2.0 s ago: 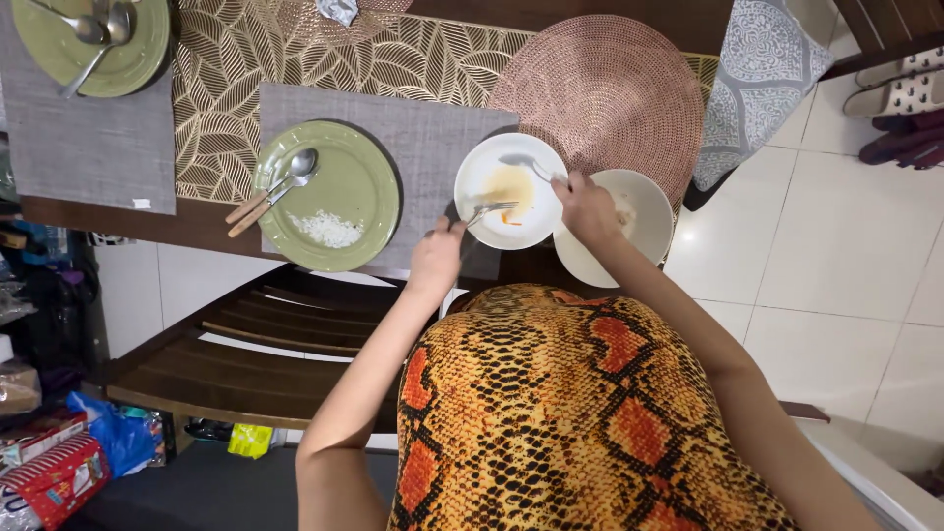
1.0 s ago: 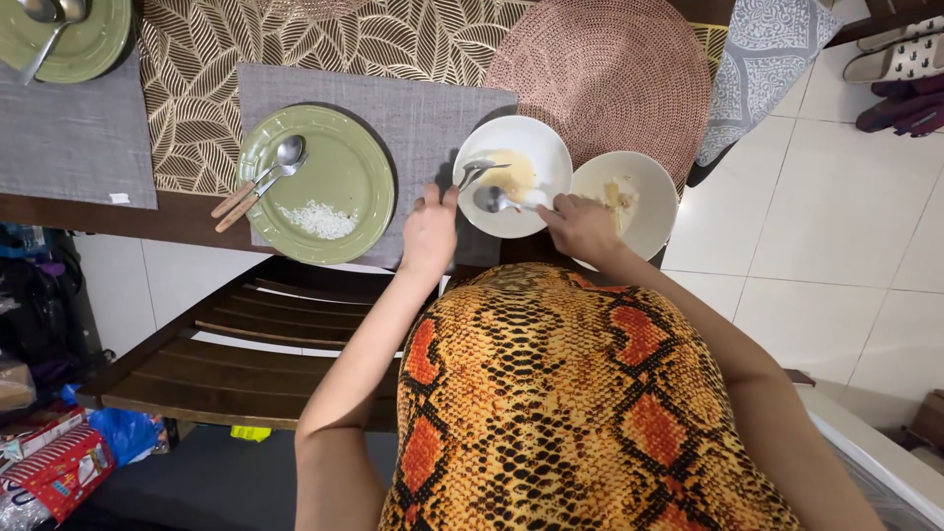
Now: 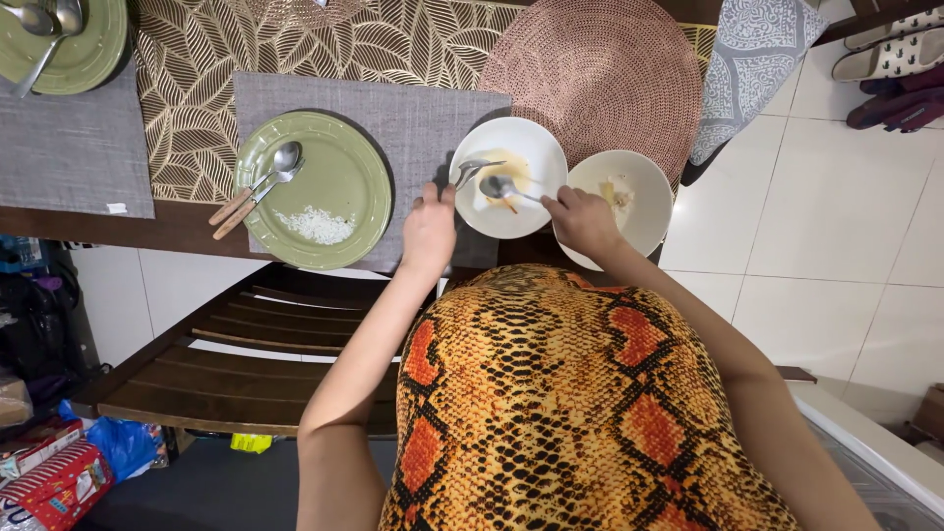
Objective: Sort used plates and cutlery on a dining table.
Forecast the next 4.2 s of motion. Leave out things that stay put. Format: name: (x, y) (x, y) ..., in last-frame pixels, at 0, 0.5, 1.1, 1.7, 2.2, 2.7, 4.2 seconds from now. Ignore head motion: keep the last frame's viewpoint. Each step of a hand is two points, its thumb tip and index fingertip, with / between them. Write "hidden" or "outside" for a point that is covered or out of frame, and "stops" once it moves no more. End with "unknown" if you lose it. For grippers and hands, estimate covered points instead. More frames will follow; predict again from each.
metal fork: (463, 177) (463, 177) (464, 176) (477, 215) (487, 213) (484, 218) (468, 212)
metal spoon: (524, 195) (538, 212) (539, 206) (541, 173) (542, 205) (540, 204) (539, 181)
left hand: (441, 216)/(447, 188) (441, 217)/(448, 188) (440, 219)/(448, 190) (458, 231)/(463, 227) (469, 229)/(473, 224) (465, 233)/(469, 232) (450, 227)/(452, 221)
right hand: (557, 213)/(544, 200) (564, 222)/(556, 216) (566, 217)/(561, 215) (576, 180)/(564, 173) (573, 211)/(565, 209) (562, 202)/(563, 204) (565, 192)/(565, 190)

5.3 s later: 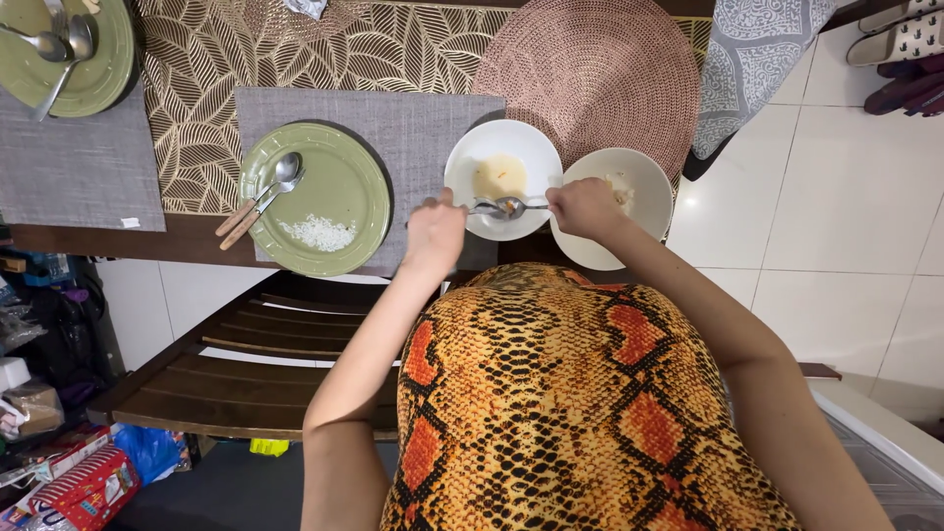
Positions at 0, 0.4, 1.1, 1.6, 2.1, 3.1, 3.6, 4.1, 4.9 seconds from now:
metal fork: (475, 209) (462, 202) (469, 204) (471, 215) (476, 210) (472, 219) (470, 216) (523, 202) (578, 217)
metal spoon: (534, 207) (540, 167) (528, 210) (533, 212) (527, 214) (532, 207) (533, 206) (597, 214) (641, 225)
left hand: (451, 223)/(457, 220) (442, 218)/(440, 214) (445, 219)/(450, 217) (446, 227)/(448, 226) (451, 223)/(454, 222) (445, 225)/(464, 217) (437, 224)/(460, 212) (484, 216)/(511, 200) (549, 235)/(567, 218)
right hand: (553, 207)/(561, 208) (559, 178)/(569, 179) (555, 216)/(556, 216) (552, 214)/(564, 215) (548, 212)/(560, 214) (554, 201)/(563, 202) (553, 201)/(563, 200) (626, 224)/(637, 224) (663, 239)/(672, 243)

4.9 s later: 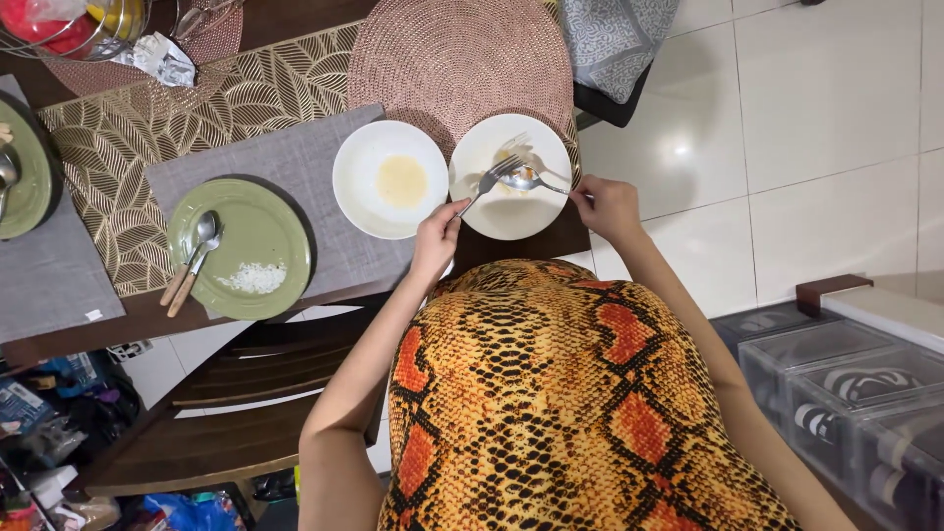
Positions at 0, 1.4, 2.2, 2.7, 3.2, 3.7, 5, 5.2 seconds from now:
metal fork: (478, 195) (495, 208) (392, 213) (378, 206) (352, 190) (355, 194) (386, 214) (392, 220)
metal spoon: (547, 184) (554, 177) (476, 160) (435, 150) (433, 185) (417, 156) (443, 160) (418, 153)
left hand: (457, 220)/(467, 199) (470, 229)/(485, 213) (374, 243)/(380, 221) (369, 231)/(371, 219) (346, 229)/(344, 203) (350, 228)/(349, 213) (375, 240)/(383, 234) (378, 245)/(385, 237)
right hand: (572, 192)/(581, 193) (579, 186)/(591, 187) (509, 179)/(516, 176) (467, 183)/(451, 161) (470, 212)/(449, 192) (455, 171)/(433, 161) (477, 169)/(468, 158) (453, 158)/(443, 154)

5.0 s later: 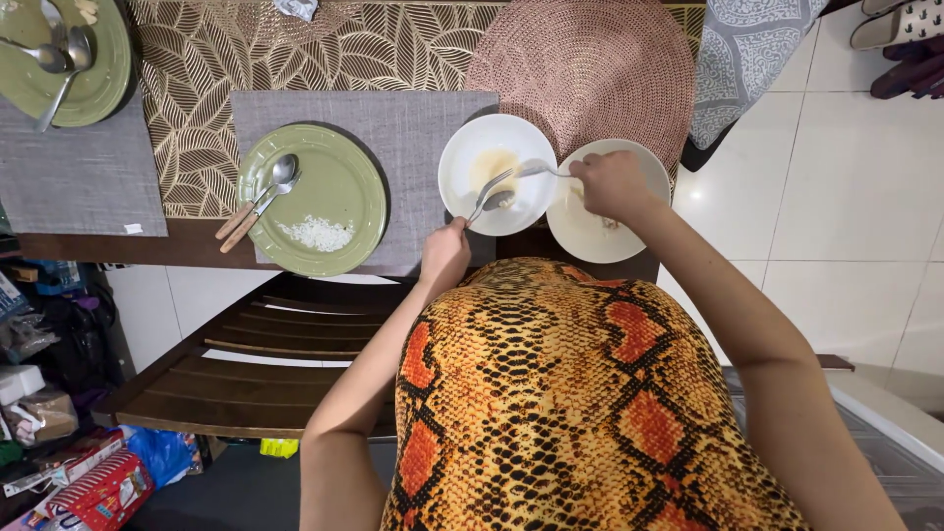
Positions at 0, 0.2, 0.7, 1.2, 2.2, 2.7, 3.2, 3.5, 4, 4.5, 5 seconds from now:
metal fork: (478, 208) (482, 215) (482, 220) (473, 219) (485, 220) (490, 217) (481, 211) (463, 203) (467, 205) (465, 198) (548, 215)
metal spoon: (553, 171) (532, 158) (542, 187) (537, 190) (544, 192) (540, 190) (535, 194) (534, 194) (527, 200) (531, 199) (627, 223)
left hand: (461, 231)/(468, 226) (462, 236)/(469, 230) (458, 243)/(470, 227) (449, 234)/(459, 227) (460, 234)/(472, 225) (471, 229)/(479, 221) (460, 225)/(469, 215) (441, 217)/(446, 205) (450, 217)/(452, 207) (448, 213)/(450, 200) (531, 223)/(536, 212)
right hand: (586, 188)/(578, 175) (566, 172)/(557, 166) (577, 189)/(562, 189) (562, 187)/(555, 189) (574, 181)/(560, 185) (574, 178)/(560, 181) (568, 183)/(554, 187) (562, 182)/(554, 185) (557, 190)/(546, 192) (558, 193)/(553, 193) (663, 230)/(658, 225)

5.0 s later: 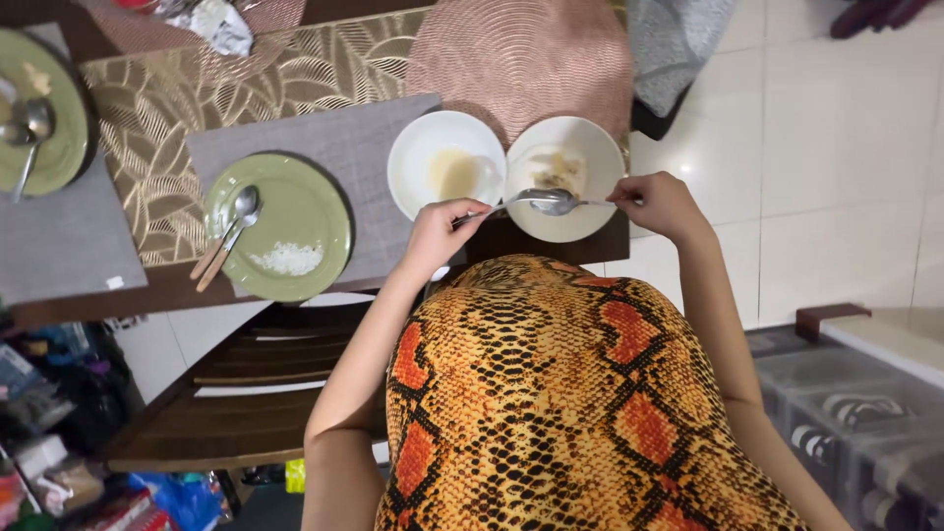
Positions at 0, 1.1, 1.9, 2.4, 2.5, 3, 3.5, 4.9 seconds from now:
metal fork: (497, 208) (541, 199) (433, 204) (424, 187) (423, 188) (421, 193) (437, 184) (449, 215)
metal spoon: (583, 202) (622, 181) (509, 161) (482, 150) (480, 151) (492, 171) (507, 178) (512, 177)
left hand: (481, 219)/(485, 207) (522, 209)/(532, 197) (422, 228)/(422, 215) (419, 222)/(418, 204) (418, 222)/(420, 205) (415, 224)/(415, 208) (427, 217)/(429, 197) (428, 232)/(434, 222)
right hand: (618, 204)/(614, 199) (653, 177)/(646, 177) (537, 170)/(536, 166) (519, 165)/(504, 159) (518, 163)/(503, 161) (529, 167)/(514, 170) (545, 174)/(538, 177) (540, 171)/(536, 176)

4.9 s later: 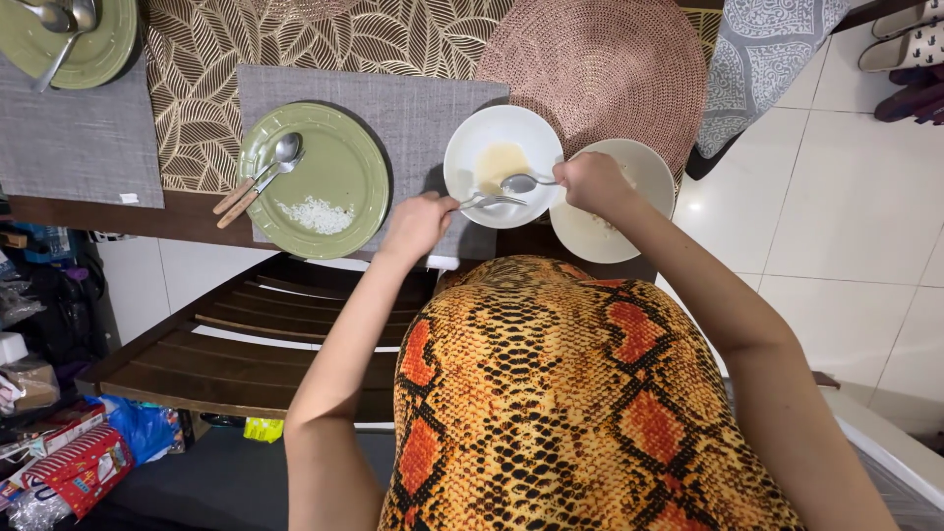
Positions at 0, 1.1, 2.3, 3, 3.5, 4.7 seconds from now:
metal fork: (472, 204) (455, 168) (465, 189) (466, 189) (471, 197) (465, 188)
metal spoon: (541, 181) (535, 192) (525, 189) (525, 194) (551, 171) (527, 197)
left hand: (447, 215)/(455, 206) (431, 187)/(441, 173) (448, 199)/(451, 188) (448, 199)/(448, 189) (448, 205)/(454, 196) (440, 200)/(446, 189)
right hand: (569, 183)/(564, 186) (563, 186)/(556, 187) (552, 200)/(550, 195) (552, 192)/(554, 195) (574, 168)/(575, 169) (551, 198)/(558, 199)

